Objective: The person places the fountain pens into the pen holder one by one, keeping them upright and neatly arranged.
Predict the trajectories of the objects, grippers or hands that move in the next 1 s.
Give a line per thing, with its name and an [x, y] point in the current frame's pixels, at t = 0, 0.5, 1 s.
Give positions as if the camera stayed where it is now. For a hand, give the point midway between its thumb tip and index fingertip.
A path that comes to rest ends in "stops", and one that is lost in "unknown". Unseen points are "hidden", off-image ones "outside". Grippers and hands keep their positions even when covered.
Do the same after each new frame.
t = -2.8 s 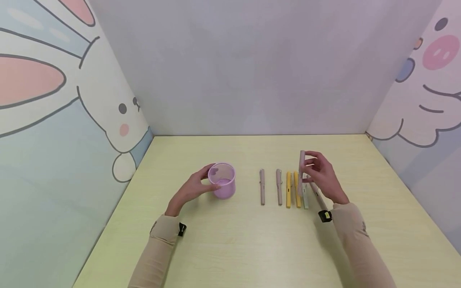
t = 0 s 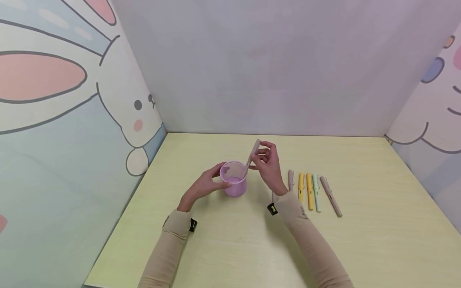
mauve fountain pen: [251, 158] [249, 159] [236, 168]

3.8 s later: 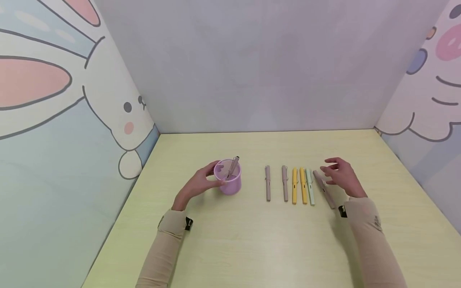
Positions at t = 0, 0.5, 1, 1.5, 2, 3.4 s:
mauve fountain pen: [324, 190] [324, 190] [324, 190] [323, 189] [324, 189] [298, 173]
right hand: [326, 164] [326, 171] [324, 176] [322, 179] [323, 179] [302, 160]

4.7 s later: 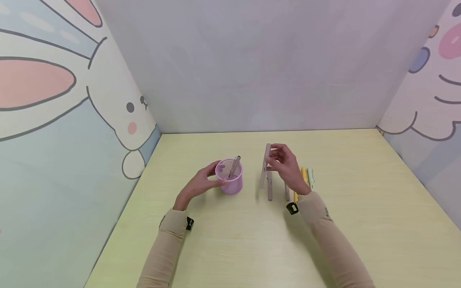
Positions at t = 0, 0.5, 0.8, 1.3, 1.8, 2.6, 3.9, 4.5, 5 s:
mauve fountain pen: [264, 166] [255, 160] [251, 157] [245, 158] [232, 166] stops
right hand: [270, 154] [261, 148] [258, 145] [252, 147] [253, 152] [280, 153] [317, 158] [321, 164] [319, 168]

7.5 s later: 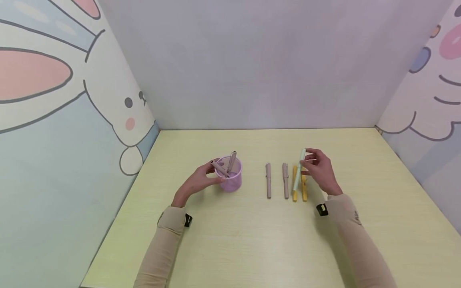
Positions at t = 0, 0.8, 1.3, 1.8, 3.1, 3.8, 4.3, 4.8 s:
mint green fountain pen: [299, 170] [266, 160] [253, 156] [247, 155] [235, 163] stops
right hand: [305, 156] [273, 147] [259, 144] [255, 142] [243, 150] [269, 149] [286, 150] [300, 152]

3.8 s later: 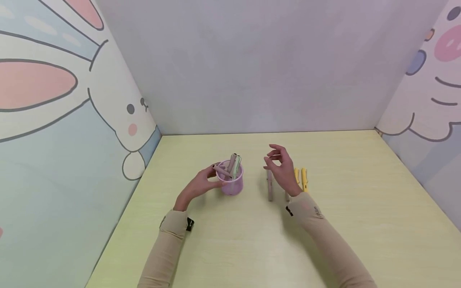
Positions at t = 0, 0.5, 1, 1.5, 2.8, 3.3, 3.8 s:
right hand: [268, 153] [286, 153] [299, 155] [307, 159] [310, 170] [309, 172] [307, 174]

